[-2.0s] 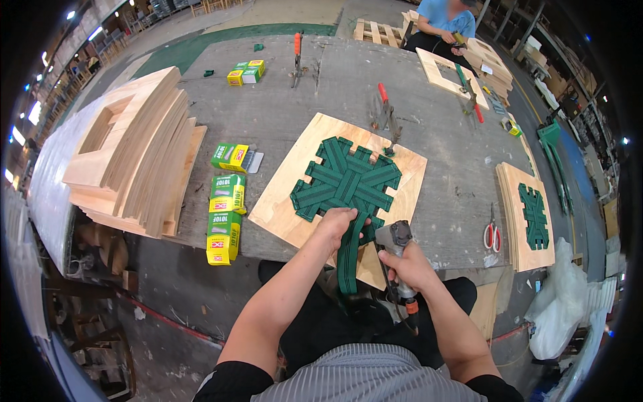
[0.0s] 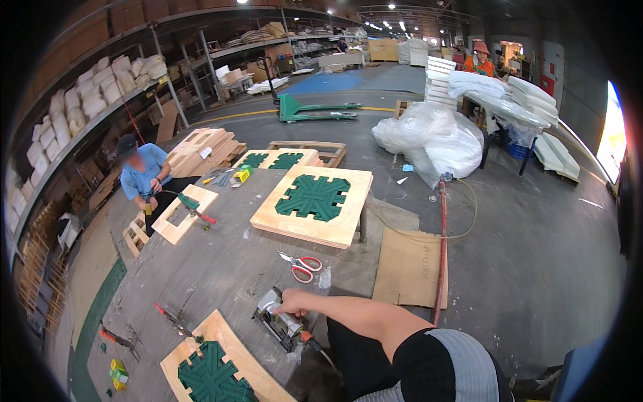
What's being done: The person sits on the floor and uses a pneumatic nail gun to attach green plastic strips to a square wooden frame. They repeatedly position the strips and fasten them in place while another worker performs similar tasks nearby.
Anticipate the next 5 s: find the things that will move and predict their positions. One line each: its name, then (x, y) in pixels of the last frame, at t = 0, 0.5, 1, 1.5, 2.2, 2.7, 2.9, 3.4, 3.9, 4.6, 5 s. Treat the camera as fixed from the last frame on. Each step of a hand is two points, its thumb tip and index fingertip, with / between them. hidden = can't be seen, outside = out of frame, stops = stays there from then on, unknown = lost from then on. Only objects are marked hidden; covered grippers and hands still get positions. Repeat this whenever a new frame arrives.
red and white scissors: (300, 264) (305, 263) (265, 303) (268, 360) (264, 373) (257, 354) (287, 281) (309, 262) stops
long green webbing strap: hidden hidden outside outside outside outside outside outside (261, 399) (271, 399) (271, 400)
red-handled toggle clamp: (175, 321) (175, 321) (175, 321) (175, 321) (175, 321) (175, 321) (175, 321) (175, 321) (194, 313) (165, 306) (165, 306)
left hand: (259, 401)/outside (257, 400)/outside (233, 393)/(239, 389) (233, 389)/(240, 386) (237, 391)/(244, 389) outside outside (213, 362)/(206, 358) (229, 367)/(215, 354) (222, 362)/(213, 357) (219, 377)/(215, 369)
right hand: (273, 310)/(286, 307) (304, 268)/(313, 255) (268, 301)/(259, 290) (282, 360)/(264, 355) (275, 372)/(263, 368) (266, 357)/(255, 349) (288, 285)/(282, 271) (253, 278)/(249, 272) (163, 303)/(168, 299) (236, 330)/(237, 329) (301, 395)/(304, 395)

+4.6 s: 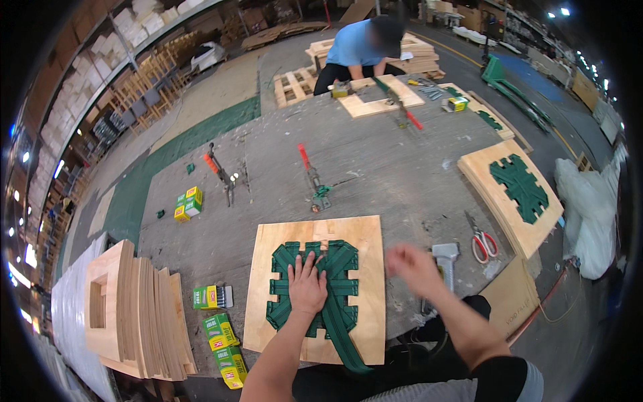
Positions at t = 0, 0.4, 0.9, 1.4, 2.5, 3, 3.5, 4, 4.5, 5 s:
wooden frame with woven green webbing: (315, 287) (311, 288) (346, 283) (417, 272) (533, 200) (521, 188) (524, 196) stops
long green webbing strap: (342, 340) (343, 342) (308, 383) (380, 367) (358, 374) (367, 374) (424, 336) (373, 312) (376, 291) (377, 313)
left hand: (323, 273)/(316, 260) (314, 290)/(313, 278) (271, 365)/(295, 360) (351, 334)/(373, 327) (362, 361)/(369, 360) (369, 359)/(373, 363) (426, 352)/(427, 325) outside outside (135, 309)/(116, 298)
right hand: (386, 261)/(385, 259) (374, 354)/(370, 353) (429, 308)/(429, 313) (490, 283)/(473, 281) (544, 239)/(540, 230) (537, 230)/(538, 229) (405, 350)/(399, 342) (368, 307)/(371, 310) (372, 308)/(372, 309) (375, 311)/(376, 311)

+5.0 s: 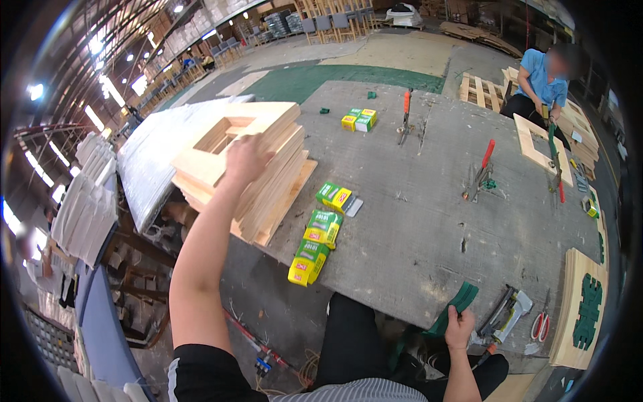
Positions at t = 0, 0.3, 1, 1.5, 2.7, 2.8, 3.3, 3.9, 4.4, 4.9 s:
long green webbing strap: (452, 310) (452, 312) (452, 305) (469, 317) (533, 332) (495, 359) (479, 368) (445, 344) (439, 344) (403, 350)
bare square wooden frame: (229, 136) (235, 134) (280, 149) (371, 189) (476, 261) (478, 278) (467, 280) (442, 329) (351, 286) (351, 282)
left hand: (276, 155)/(261, 135) (259, 161)/(236, 139) (216, 245)/(217, 177) (239, 274)/(263, 198) (431, 332)/(448, 305) (431, 339)/(447, 312) (385, 319)/(381, 306) (371, 301)/(399, 264) (239, 294)/(296, 272) (239, 297)/(286, 270)
right hand: (453, 306)/(452, 308) (452, 307)/(454, 309) (452, 303)/(451, 302) (473, 308)/(473, 303) (537, 322)/(538, 298) (529, 318)/(530, 303) (526, 328)/(531, 312) (395, 389)/(425, 330) (431, 335)/(430, 329) (401, 329)/(395, 340)

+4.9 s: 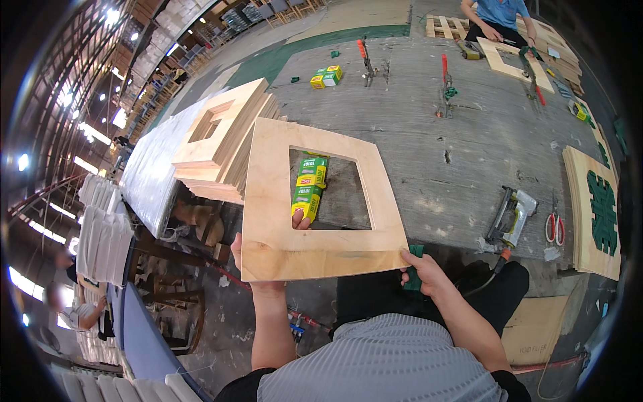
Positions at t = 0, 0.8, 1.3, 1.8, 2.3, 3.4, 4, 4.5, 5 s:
long green webbing strap: (413, 269) (413, 264) (472, 277) (470, 282) (429, 253) (514, 292) (505, 271) (499, 257) (521, 258)
bare square wooden frame: (327, 193) (330, 196) (411, 192) (420, 197) (365, 152) (472, 215) (470, 217) (402, 189) (419, 191)
left hand: (237, 233)/(274, 203) (242, 243)/(275, 214) (318, 221)/(346, 203) (356, 226)/(359, 223) (283, 204)/(291, 181) (381, 248)/(383, 251) (406, 252)/(420, 252) (353, 250)/(359, 239) (388, 250)/(394, 242)
right hand: (404, 248)/(402, 261) (402, 246)/(399, 254) (467, 260)/(464, 258) (469, 262)/(467, 260) (413, 256)/(415, 251) (516, 274)/(512, 255) (515, 266)/(506, 259) (513, 216)/(525, 215) (546, 215)/(559, 213)

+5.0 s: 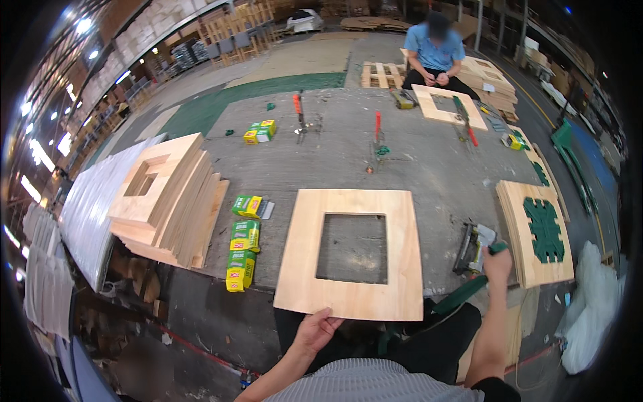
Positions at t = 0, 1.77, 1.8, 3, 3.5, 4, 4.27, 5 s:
long green webbing strap: (462, 292) (343, 309) (344, 308) (327, 287) (325, 286) (326, 286) (314, 281) (423, 271)
red-handled toggle clamp: (378, 142) (378, 142) (378, 142) (380, 149) (392, 165) (375, 160) stops
bare square wooden frame: (353, 249) (379, 247) (380, 247) (386, 242) (389, 244) (384, 245) stops
left hand: (328, 308)/(332, 299) (345, 270)/(341, 268) (344, 267)/(340, 265) (331, 249)/(332, 235) (331, 249)/(334, 232) (329, 238)/(329, 226) (310, 246)/(317, 237) (356, 322)/(351, 289)
right hand: (483, 250)/(497, 245) (409, 290)/(395, 302) (410, 293)/(397, 304) (366, 111)/(373, 108) (374, 124)/(381, 123) (413, 273)/(408, 271) (398, 292)/(395, 284) (422, 269)/(413, 266)

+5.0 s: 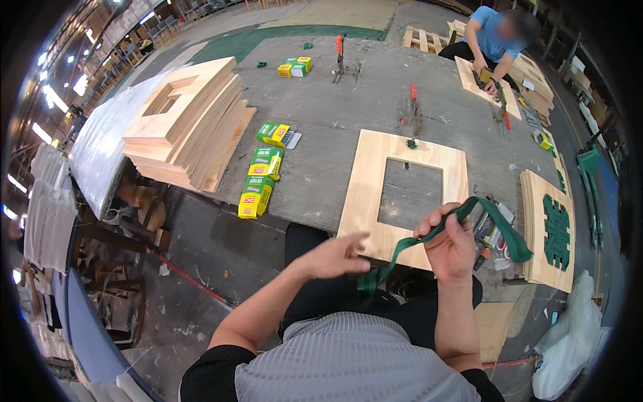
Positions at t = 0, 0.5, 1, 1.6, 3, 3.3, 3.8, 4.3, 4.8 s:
long green webbing strap: (452, 218) (447, 231) (388, 219) (423, 223) (393, 240) (390, 238) (385, 241) (379, 243) (382, 246)
left hand: (370, 266)/(368, 231) (406, 281)/(411, 260) (380, 224)/(392, 217) (397, 276)/(395, 269) (402, 249)/(402, 253) (399, 247)/(401, 255) (393, 246)/(391, 251) (377, 230)/(381, 235) (384, 234)/(385, 239)
right hand: (451, 216)/(443, 211) (501, 170)/(493, 160) unknown

